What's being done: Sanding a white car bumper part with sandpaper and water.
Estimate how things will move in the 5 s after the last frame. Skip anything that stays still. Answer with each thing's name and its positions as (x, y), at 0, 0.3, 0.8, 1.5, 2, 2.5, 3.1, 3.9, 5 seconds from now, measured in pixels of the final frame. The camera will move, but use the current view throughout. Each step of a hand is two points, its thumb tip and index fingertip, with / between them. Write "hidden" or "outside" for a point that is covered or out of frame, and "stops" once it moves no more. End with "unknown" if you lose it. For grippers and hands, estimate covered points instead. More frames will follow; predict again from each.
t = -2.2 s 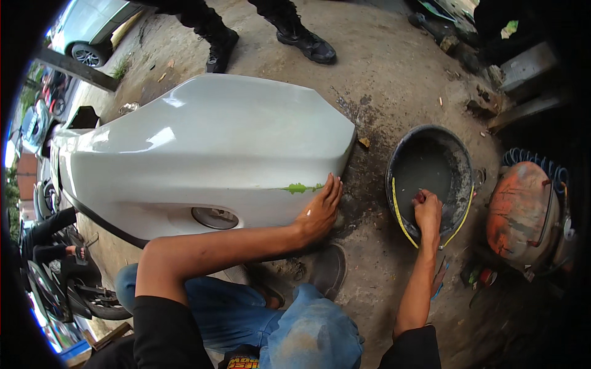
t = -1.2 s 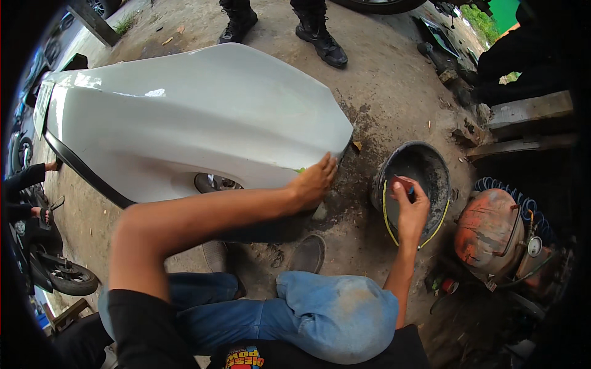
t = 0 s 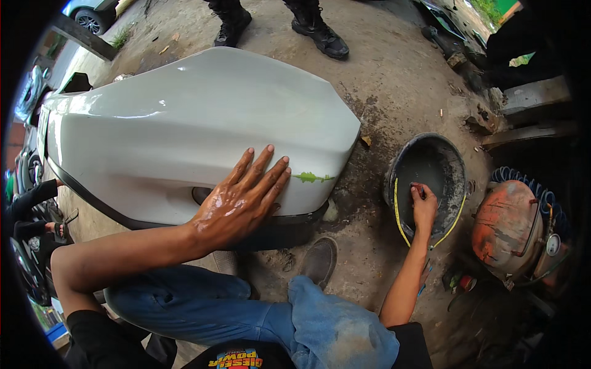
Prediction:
blue sanding block wrapped in red sandpaper: (417, 189) (416, 190) (418, 189) (419, 188) (409, 188) (424, 179) (322, 178) (317, 174) (317, 178)
left hand: (271, 207)/(288, 169) (298, 201)/(309, 169) (296, 200)/(305, 170) (288, 197)/(301, 170) (294, 194)/(300, 169) (292, 186)/(301, 165) (176, 105)/(177, 80) unknown
right hand: (413, 189)/(416, 186) (410, 191)/(415, 187) (411, 190)/(415, 189) (411, 184)/(419, 192) (401, 182)/(406, 184) (415, 181)/(421, 176) (328, 190)/(322, 168) (318, 188)/(309, 171) (317, 187)/(310, 174)

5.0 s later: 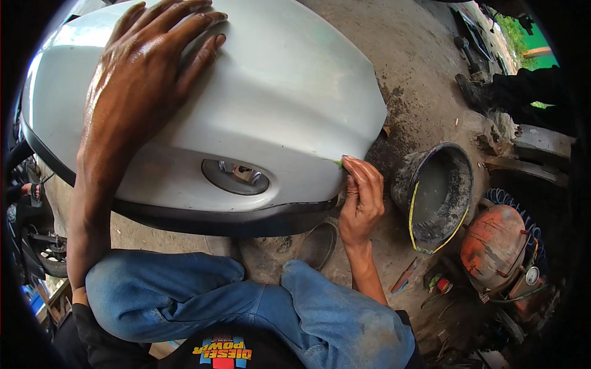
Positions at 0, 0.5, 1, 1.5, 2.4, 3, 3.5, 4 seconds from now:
left hand: (204, 42)/(210, 14) (204, 40)/(215, 12) (201, 41)/(214, 15) (207, 44)/(220, 18) (209, 43)/(223, 18) (213, 45)/(224, 19) stops

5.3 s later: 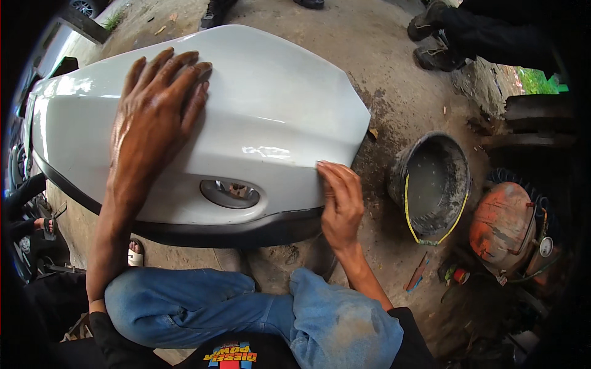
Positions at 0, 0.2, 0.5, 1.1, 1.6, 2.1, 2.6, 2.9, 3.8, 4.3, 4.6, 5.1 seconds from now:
left hand: (193, 86)/(200, 64) (195, 89)/(202, 66) (195, 91)/(203, 68) (194, 91)/(203, 68) (195, 92)/(205, 70) (199, 94)/(210, 72) (197, 95)/(206, 74) (193, 93)/(203, 72) (201, 97)/(214, 72) (206, 100)/(218, 77) (207, 103)/(222, 80) unknown
right hand: (327, 181)/(319, 165) (337, 181)/(332, 165) (334, 182)/(329, 165) (327, 183)/(324, 165) (327, 184)/(322, 166) (337, 187)/(333, 168) (330, 186)/(325, 165) (320, 187)/(316, 168) (322, 184)/(317, 164) (333, 185)/(329, 164) (332, 185)/(327, 163) (327, 183)/(323, 163)

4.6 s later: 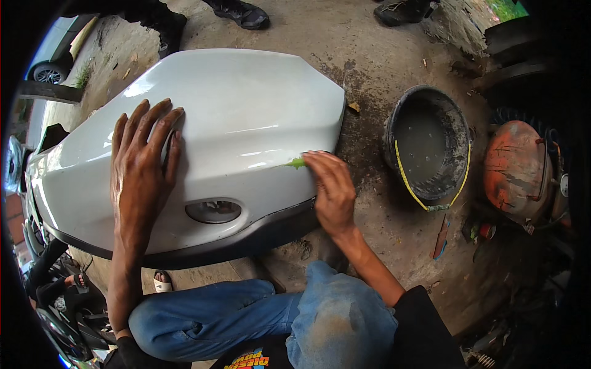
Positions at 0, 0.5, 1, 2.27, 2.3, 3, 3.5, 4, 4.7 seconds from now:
blue sanding block wrapped in red sandpaper: (313, 157) (312, 156) (308, 155) (311, 155) (316, 155) (319, 154) (320, 155) (278, 163) (289, 160)
right hand: (317, 173)/(304, 154) (311, 173)/(299, 154) (309, 175)/(295, 157) (310, 173)/(299, 158) (313, 173)/(302, 158) (317, 174)/(300, 154) (313, 172)/(301, 154) (283, 184)/(267, 164) (290, 185)/(270, 166)

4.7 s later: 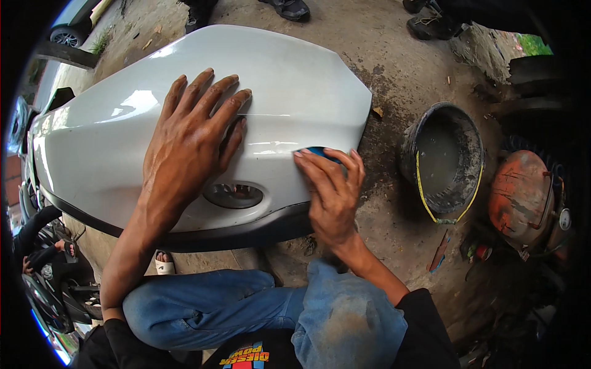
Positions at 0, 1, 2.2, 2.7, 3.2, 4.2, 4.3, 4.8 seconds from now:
blue sanding block wrapped in red sandpaper: (318, 153) (429, 175) (448, 201) (444, 192) (439, 184) (353, 167) (352, 169) (352, 177)
left hand: (237, 122)/(241, 93) (309, 218)/(322, 169) (335, 186)/(348, 158) (293, 195)/(316, 159) (303, 190)/(333, 153) (250, 167)/(269, 123) (226, 147)/(238, 102) (229, 139)/(235, 96)
right hand: (314, 179)/(299, 156) (425, 174)/(427, 175) (446, 191)/(450, 178) (438, 187)/(439, 182) (438, 187)/(441, 178) (352, 179)/(349, 156) (353, 176)/(350, 154) (346, 189)/(343, 155)

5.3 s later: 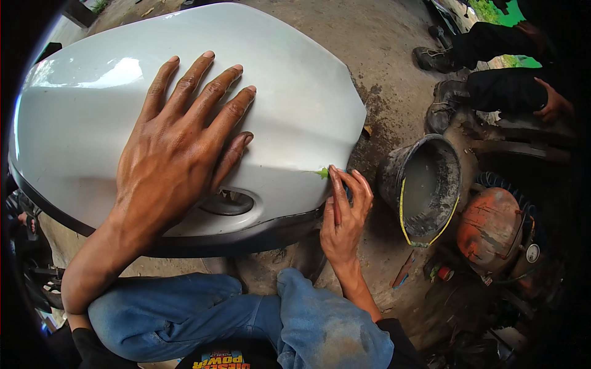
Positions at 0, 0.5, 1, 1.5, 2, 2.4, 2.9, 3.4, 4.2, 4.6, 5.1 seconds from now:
blue sanding block wrapped in red sandpaper: (336, 195) (329, 196) (334, 189) (325, 194) (340, 194) (328, 194) (338, 190) (325, 202) (334, 190) (316, 194) (338, 193)

